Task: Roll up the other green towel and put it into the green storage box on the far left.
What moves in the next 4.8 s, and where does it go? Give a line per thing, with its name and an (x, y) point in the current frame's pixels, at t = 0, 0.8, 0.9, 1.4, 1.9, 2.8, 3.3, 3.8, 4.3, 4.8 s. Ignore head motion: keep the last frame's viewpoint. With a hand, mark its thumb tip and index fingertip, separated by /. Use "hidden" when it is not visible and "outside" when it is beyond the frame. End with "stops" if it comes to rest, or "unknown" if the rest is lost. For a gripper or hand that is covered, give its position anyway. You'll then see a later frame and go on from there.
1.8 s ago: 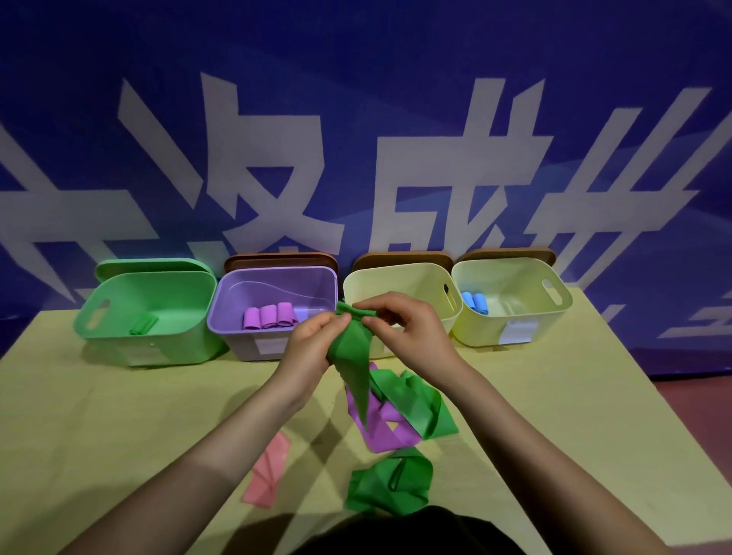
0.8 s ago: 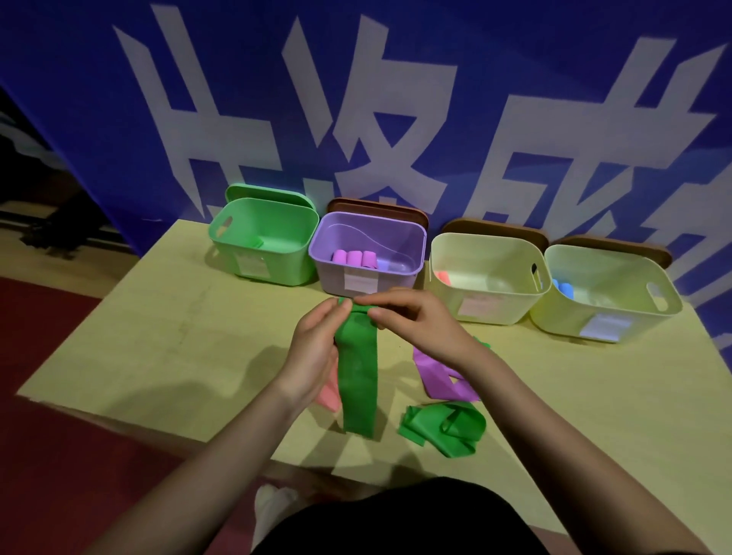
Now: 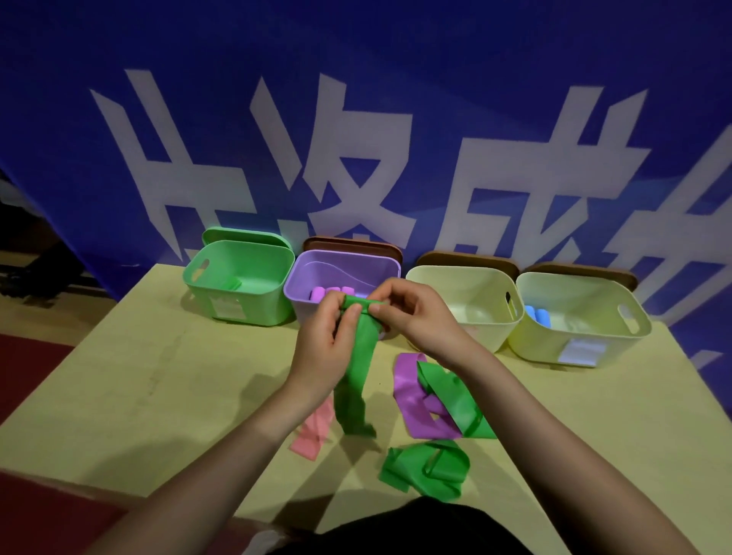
green towel strip: (356, 357) (380, 376) (384, 367) (383, 360) (369, 355) (386, 327) (378, 345) (374, 344) (383, 345) (384, 336)
left hand: (356, 304)/(353, 317) (385, 303)/(401, 314) (384, 302)/(402, 308) (390, 306)/(389, 321) (371, 307)/(381, 320) (377, 302)/(390, 307) (375, 308)/(388, 313) (378, 299)/(391, 302) (384, 313)/(400, 309) (380, 310)/(381, 323)
right hand: (368, 307)/(368, 308) (392, 316)/(391, 314) (399, 311)/(393, 310) (395, 318)/(393, 315) (383, 316)/(384, 316) (396, 307)/(393, 303) (390, 313)/(391, 315) (396, 308)/(391, 300) (396, 309)/(388, 304) (386, 312)/(384, 311)

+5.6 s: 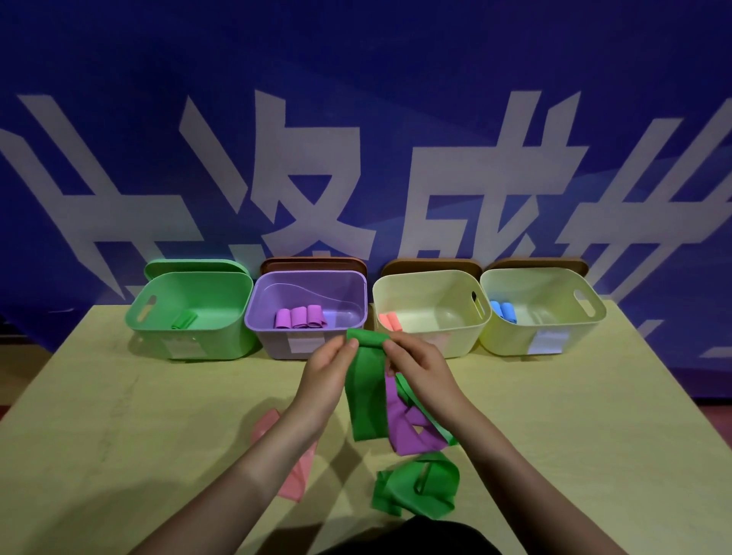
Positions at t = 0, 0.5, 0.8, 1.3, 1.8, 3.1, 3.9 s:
left hand: (353, 342)/(372, 338) (365, 350)/(368, 366) (361, 347)/(377, 346) (366, 350)/(381, 352) (372, 361)/(374, 381) (365, 351)/(384, 349) (371, 345)/(384, 345)
right hand: (384, 342)/(371, 345) (374, 357)/(374, 357) (378, 349)/(372, 342) (381, 354)/(372, 341) (387, 368)/(381, 358) (389, 354)/(378, 353) (385, 349)/(373, 341)

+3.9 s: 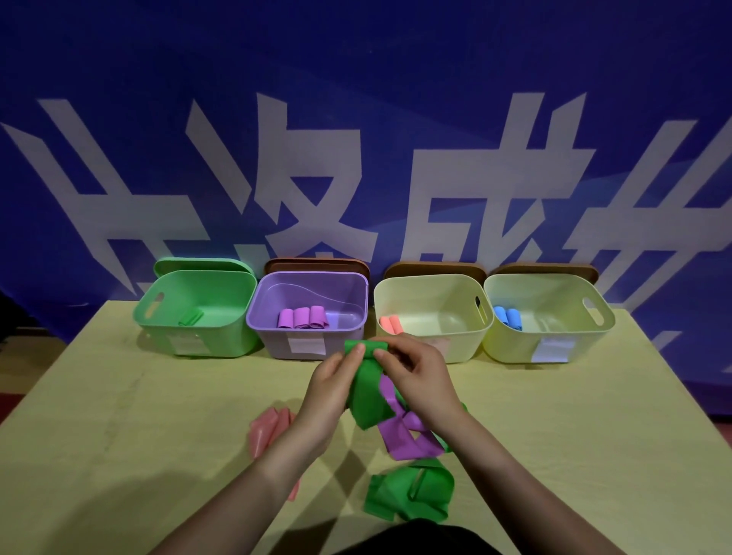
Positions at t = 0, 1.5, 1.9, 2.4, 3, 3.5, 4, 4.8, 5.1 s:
green towel strip: (367, 380) (360, 365) (357, 374) (359, 373) (357, 367) (361, 373) (359, 362) (347, 361) (346, 353)
left hand: (363, 347)/(376, 348) (351, 349)/(364, 348) (350, 353)/(363, 359) (356, 358)/(365, 365) (346, 358)/(351, 371) (352, 360)/(365, 364) (348, 354)/(363, 351) (342, 359)/(356, 355) (333, 354)/(343, 358)
right hand: (375, 351)/(364, 343) (369, 347)/(353, 348) (369, 351)/(353, 355) (371, 357)/(355, 339) (369, 355)/(353, 334) (373, 359)/(359, 354) (365, 356)/(358, 351) (356, 359)/(345, 354) (350, 360)/(347, 352)

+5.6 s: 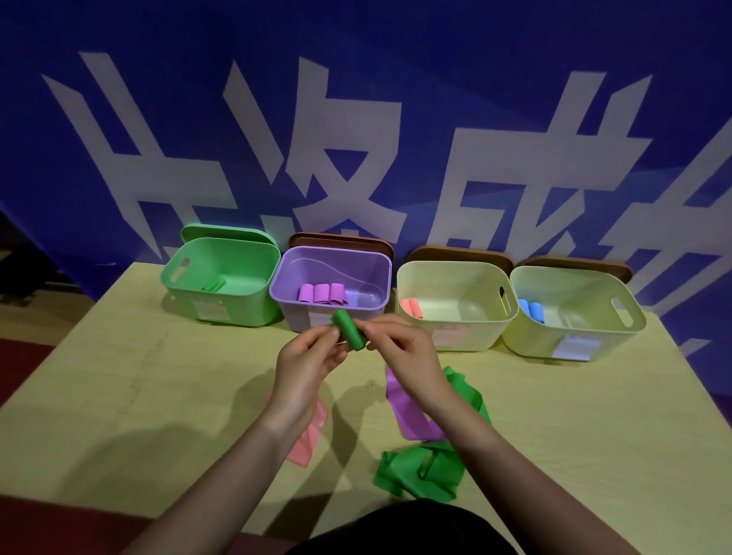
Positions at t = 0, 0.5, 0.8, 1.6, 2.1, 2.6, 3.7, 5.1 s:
green towel strip: (349, 330) (347, 339) (337, 349) (318, 356) (325, 347) (294, 348) (209, 258) (222, 285)
left hand: (336, 331)/(345, 327) (341, 344)/(355, 334) (334, 351)/(348, 342) (315, 358)/(323, 350) (319, 344)/(323, 339) (289, 343)/(297, 347) (204, 260)/(220, 249) (174, 254)/(187, 260)
right hand: (365, 326)/(354, 322) (360, 341)/(353, 329) (346, 357)/(345, 336) (322, 371)/(315, 352) (334, 361)/(332, 358) (304, 359)/(294, 363) (209, 262)/(211, 256) (218, 284)/(233, 283)

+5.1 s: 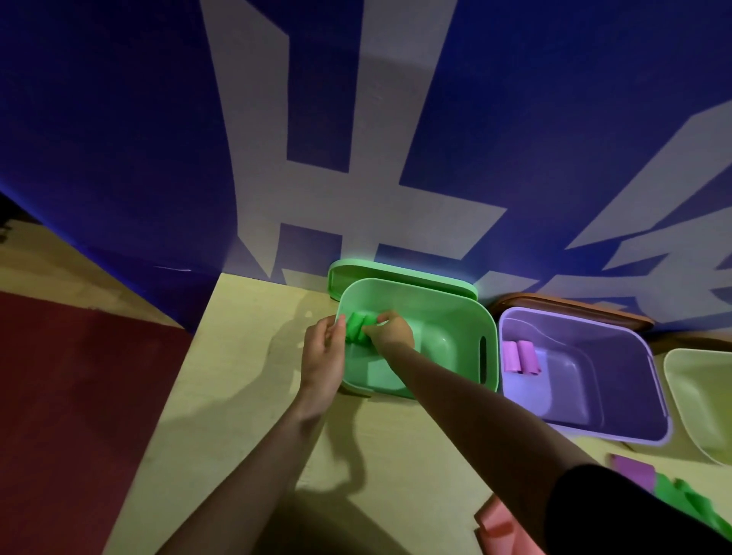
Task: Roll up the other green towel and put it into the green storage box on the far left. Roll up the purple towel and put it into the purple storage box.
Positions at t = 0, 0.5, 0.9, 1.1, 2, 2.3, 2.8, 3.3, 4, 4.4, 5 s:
purple towel strip: (635, 473) (635, 473) (635, 473) (635, 473) (635, 473) (628, 512) (658, 523) outside outside outside outside
left hand: (342, 315)/(352, 318) (342, 317)/(349, 322) (348, 318)/(338, 308) (375, 324)/(360, 300) outside outside (706, 526)/(707, 531) outside outside outside outside
right hand: (364, 329)/(376, 321) (371, 322)/(386, 323) (398, 320)/(400, 331) (448, 341)/(440, 338) outside outside outside outside outside outside outside

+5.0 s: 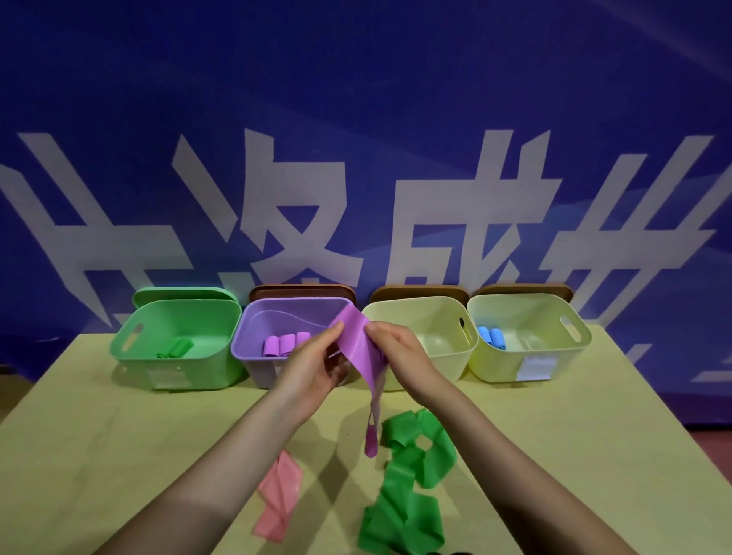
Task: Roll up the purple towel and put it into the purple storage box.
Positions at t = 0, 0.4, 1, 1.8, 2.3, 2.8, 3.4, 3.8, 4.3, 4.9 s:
purple towel strip: (366, 355) (371, 366) (334, 383) (340, 369) (357, 364) (377, 399) (375, 421) (375, 390) (371, 415) (373, 416)
left hand: (345, 323)/(355, 324) (349, 327)/(352, 332) (267, 338)/(280, 339) (251, 327)/(272, 322) (354, 313)/(365, 319) (369, 332)/(389, 330) (365, 343)/(389, 347) (369, 339)/(386, 344) (376, 346)/(395, 354) (363, 361)/(384, 359)
right hand: (362, 321)/(370, 348) (364, 323)/(375, 354) (334, 416)/(339, 415) (420, 411)/(415, 409) (420, 366)/(412, 359) (381, 345)/(385, 353) (393, 349)/(377, 339) (397, 345)/(383, 327) (387, 353)/(391, 359) (381, 357)/(369, 351)

